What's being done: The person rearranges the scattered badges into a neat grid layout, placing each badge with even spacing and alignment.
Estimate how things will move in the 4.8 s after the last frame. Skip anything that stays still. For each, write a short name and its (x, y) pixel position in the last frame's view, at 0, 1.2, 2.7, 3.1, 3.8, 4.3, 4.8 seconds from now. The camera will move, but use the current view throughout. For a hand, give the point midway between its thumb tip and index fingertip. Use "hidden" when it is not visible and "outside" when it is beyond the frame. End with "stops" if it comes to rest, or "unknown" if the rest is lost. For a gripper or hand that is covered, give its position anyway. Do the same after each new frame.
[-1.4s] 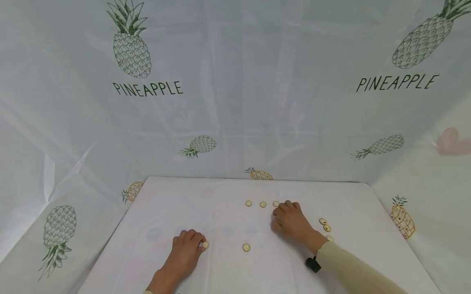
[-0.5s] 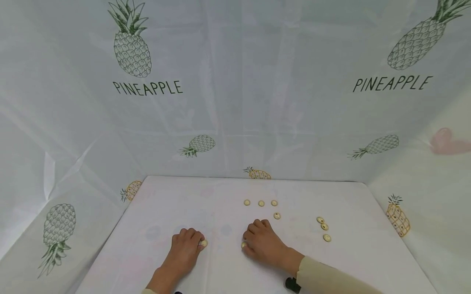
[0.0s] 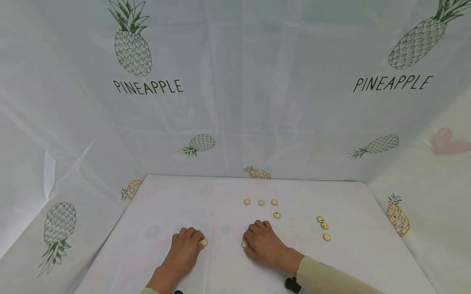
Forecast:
round yellow badge: (244, 244) (244, 244) (263, 214) stops
right hand: (247, 248) (247, 247) (267, 218) (265, 217) (265, 217) (264, 217) (271, 216)

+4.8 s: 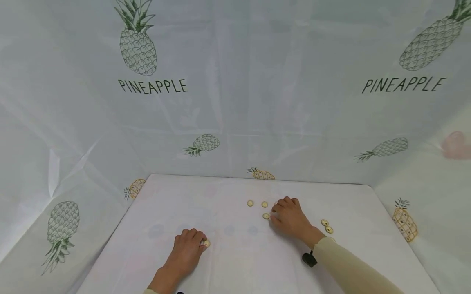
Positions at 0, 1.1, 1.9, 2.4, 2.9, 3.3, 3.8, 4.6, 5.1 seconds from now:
round yellow badge: (332, 241) (332, 241) (331, 241) (326, 241) (326, 241) (326, 241) (323, 237) (304, 226) (288, 219)
right hand: (275, 218) (335, 230) (336, 247) (333, 247) (330, 246) (330, 246) (330, 240) (310, 230) (293, 223)

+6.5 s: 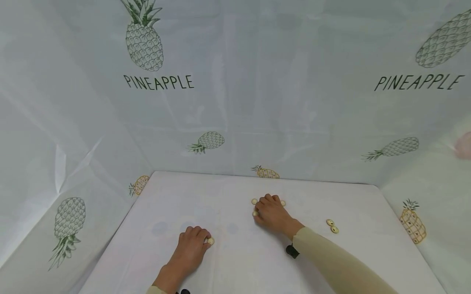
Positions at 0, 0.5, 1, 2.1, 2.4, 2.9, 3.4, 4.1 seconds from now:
right hand: (258, 216) (257, 216) (257, 216) (315, 221) (339, 228) (342, 235) (340, 236) (335, 236)

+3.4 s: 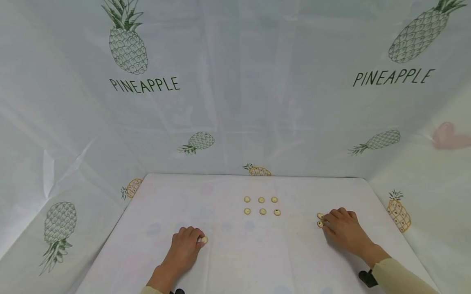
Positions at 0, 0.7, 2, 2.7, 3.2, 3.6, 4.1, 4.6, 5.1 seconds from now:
round yellow badge with dark mark: (320, 224) (318, 224) (310, 220) (298, 221) (286, 224) (281, 226) stops
right hand: (328, 228) (323, 228) (316, 224) (303, 225) (292, 227) (286, 230) stops

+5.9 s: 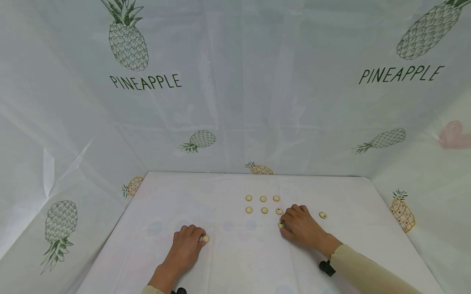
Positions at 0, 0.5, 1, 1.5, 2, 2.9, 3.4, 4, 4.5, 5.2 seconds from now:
round yellow badge with dark mark: (323, 215) (323, 215) (323, 214) (323, 214) (322, 214) (320, 215) (320, 216) (317, 217) (304, 217) (285, 219)
right hand: (284, 229) (287, 226) (311, 216) (328, 217) (328, 218) (327, 220) (325, 220) (322, 221) (309, 221) (289, 222)

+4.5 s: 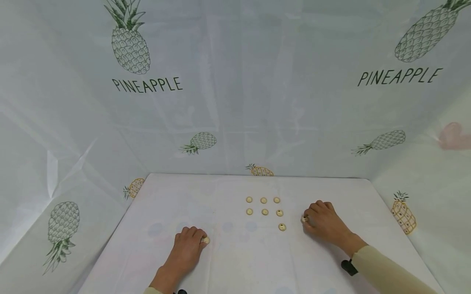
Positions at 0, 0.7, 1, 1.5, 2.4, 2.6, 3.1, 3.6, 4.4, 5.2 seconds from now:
round yellow badge with dark mark: (304, 219) (286, 220) (281, 222) (271, 224) stops
round yellow badge: (206, 240) (206, 240) (207, 240) (206, 240) (206, 240) (206, 239) (206, 240) (206, 240) (208, 239) (244, 223)
left hand: (205, 246) (205, 246) (205, 246) (205, 246) (205, 245) (205, 246) (205, 246) (205, 245) (206, 245) (241, 227)
right hand: (309, 223) (290, 224) (286, 224) (275, 227) (271, 229) stops

